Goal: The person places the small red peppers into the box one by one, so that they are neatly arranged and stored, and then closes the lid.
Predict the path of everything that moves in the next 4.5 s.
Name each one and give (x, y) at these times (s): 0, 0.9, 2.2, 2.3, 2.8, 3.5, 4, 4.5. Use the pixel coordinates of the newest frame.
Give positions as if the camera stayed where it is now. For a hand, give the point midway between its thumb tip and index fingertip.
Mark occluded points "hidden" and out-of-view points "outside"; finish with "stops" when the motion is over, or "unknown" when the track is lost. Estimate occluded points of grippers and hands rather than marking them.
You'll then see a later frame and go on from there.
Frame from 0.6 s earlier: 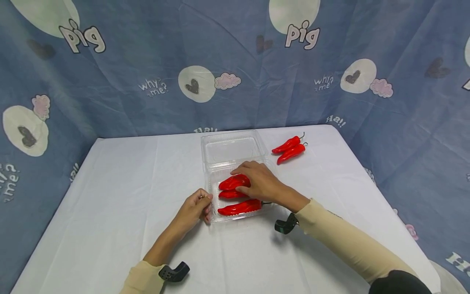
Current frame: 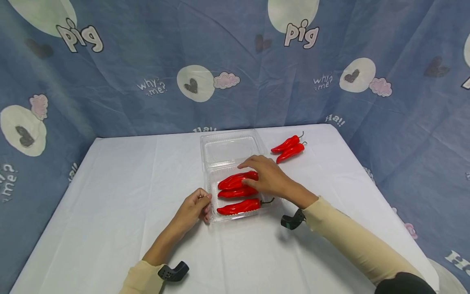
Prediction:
right hand: (234, 175) (263, 155) (280, 155) (280, 156) (279, 160) (279, 160) (280, 156) (276, 155)

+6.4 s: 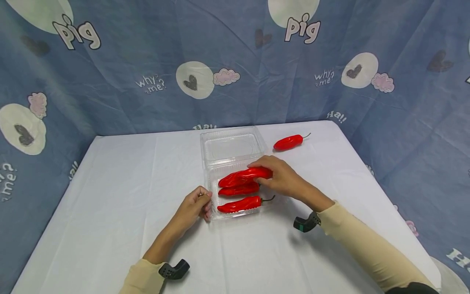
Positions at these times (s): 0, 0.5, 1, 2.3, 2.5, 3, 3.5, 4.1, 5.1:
red chili pepper: (256, 173) (249, 179) (245, 185) (242, 194) stops
right hand: (245, 174) (240, 180) (237, 186) (236, 191) (238, 189) (247, 182) (259, 167) (271, 155) (279, 143)

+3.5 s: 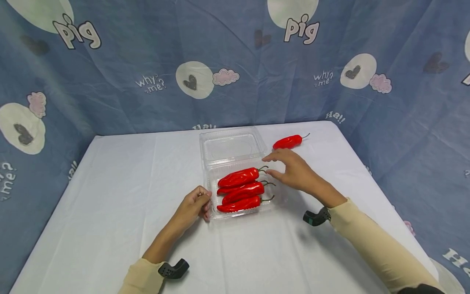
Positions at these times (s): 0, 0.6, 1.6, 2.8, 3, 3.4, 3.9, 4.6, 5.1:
red chili pepper: (288, 142) (288, 142) (287, 143) (286, 149) (285, 150) (279, 153) (267, 163) (253, 176) (244, 193)
right hand: (259, 167) (270, 155) (279, 143) (276, 151) (276, 151) (270, 155) (257, 165) (244, 179) (238, 194)

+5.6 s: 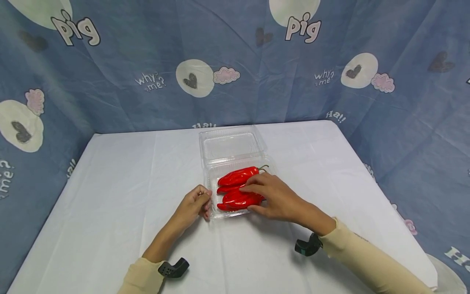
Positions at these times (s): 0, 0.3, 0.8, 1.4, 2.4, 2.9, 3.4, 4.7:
left hand: (204, 196) (204, 196) (204, 196) (204, 196) (204, 196) (199, 185) (190, 151) (196, 143)
right hand: (239, 200) (240, 200) (241, 200) (253, 192) (277, 200) stops

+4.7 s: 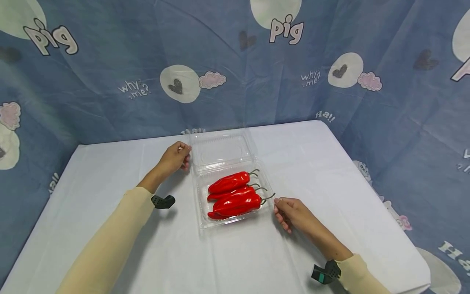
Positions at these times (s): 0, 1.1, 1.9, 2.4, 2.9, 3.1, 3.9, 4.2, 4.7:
clear plastic clamshell box: (228, 177) (227, 172) (232, 187) (232, 190) stops
left hand: (184, 149) (180, 154) (182, 184) (183, 193) (182, 196) (182, 196) (181, 196) (180, 194) (183, 215)

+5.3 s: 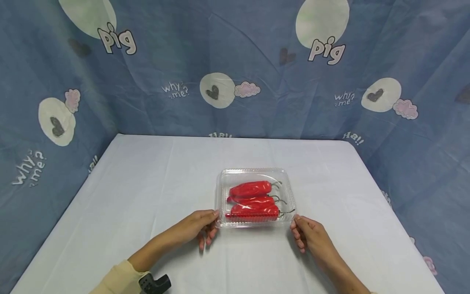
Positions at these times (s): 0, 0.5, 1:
left hand: (211, 221) (213, 222) (212, 231)

